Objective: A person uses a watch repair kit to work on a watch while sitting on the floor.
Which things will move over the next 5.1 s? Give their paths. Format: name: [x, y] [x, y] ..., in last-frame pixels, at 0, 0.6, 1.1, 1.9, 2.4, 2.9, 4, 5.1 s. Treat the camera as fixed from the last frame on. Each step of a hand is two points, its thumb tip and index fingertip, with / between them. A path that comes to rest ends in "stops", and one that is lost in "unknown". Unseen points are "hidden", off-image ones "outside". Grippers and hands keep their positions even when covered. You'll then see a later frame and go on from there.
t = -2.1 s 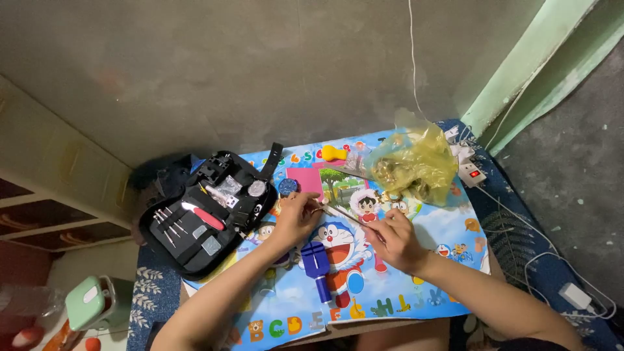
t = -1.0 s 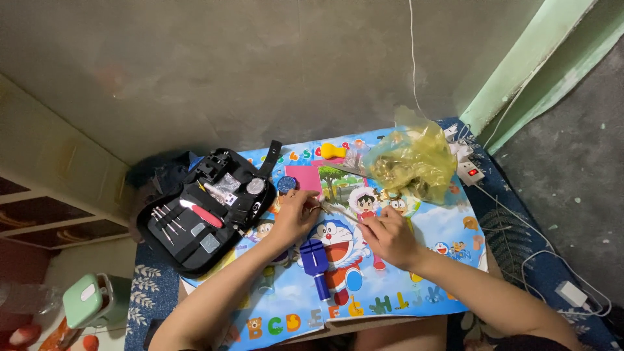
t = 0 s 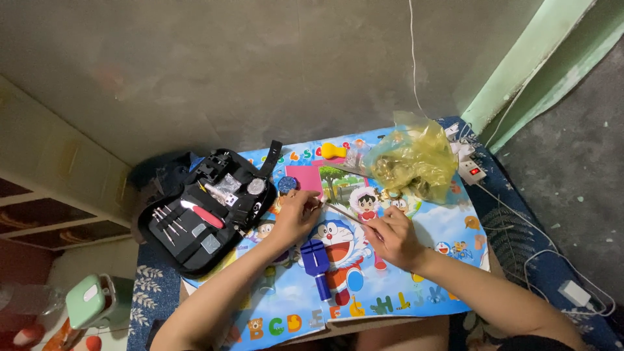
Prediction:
left hand: [317, 211]/[318, 195] [318, 211]/[319, 195] [319, 209]/[319, 199] [319, 210]/[318, 206] [320, 211]/[317, 207] [320, 212]/[318, 193] stops

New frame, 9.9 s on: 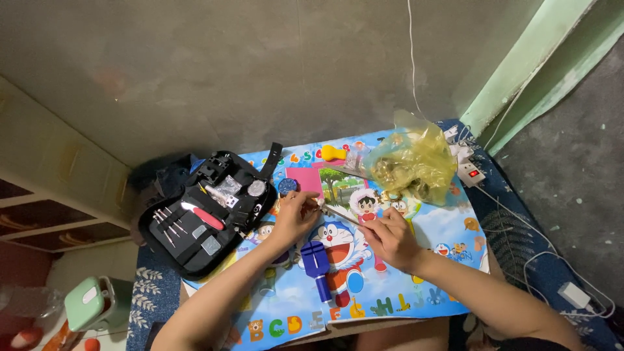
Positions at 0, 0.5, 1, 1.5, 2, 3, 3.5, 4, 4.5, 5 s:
left hand: [315, 213]/[318, 196] [317, 212]/[318, 196] [316, 213]/[318, 197] [317, 213]/[318, 196] [317, 213]/[318, 196] [316, 215]/[318, 197] [319, 215]/[318, 201] [321, 212]/[318, 210] [321, 213]/[317, 210] [321, 216]/[317, 200]

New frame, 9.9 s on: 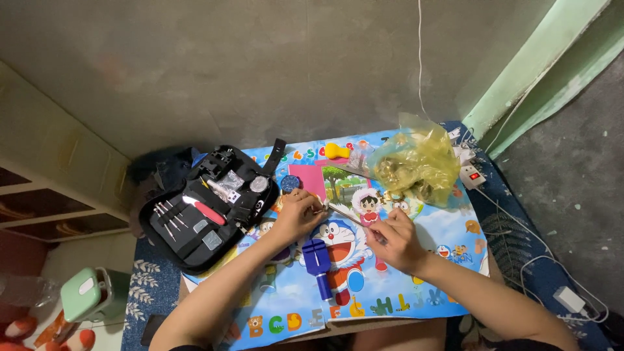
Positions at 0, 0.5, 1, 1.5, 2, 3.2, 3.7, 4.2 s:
left hand: [323, 212]/[320, 207] [321, 213]/[317, 209] [323, 216]/[320, 195] [323, 215]/[320, 196] [324, 213]/[322, 207] [322, 215]/[321, 194] [323, 215]/[321, 197] [323, 214]/[321, 203]

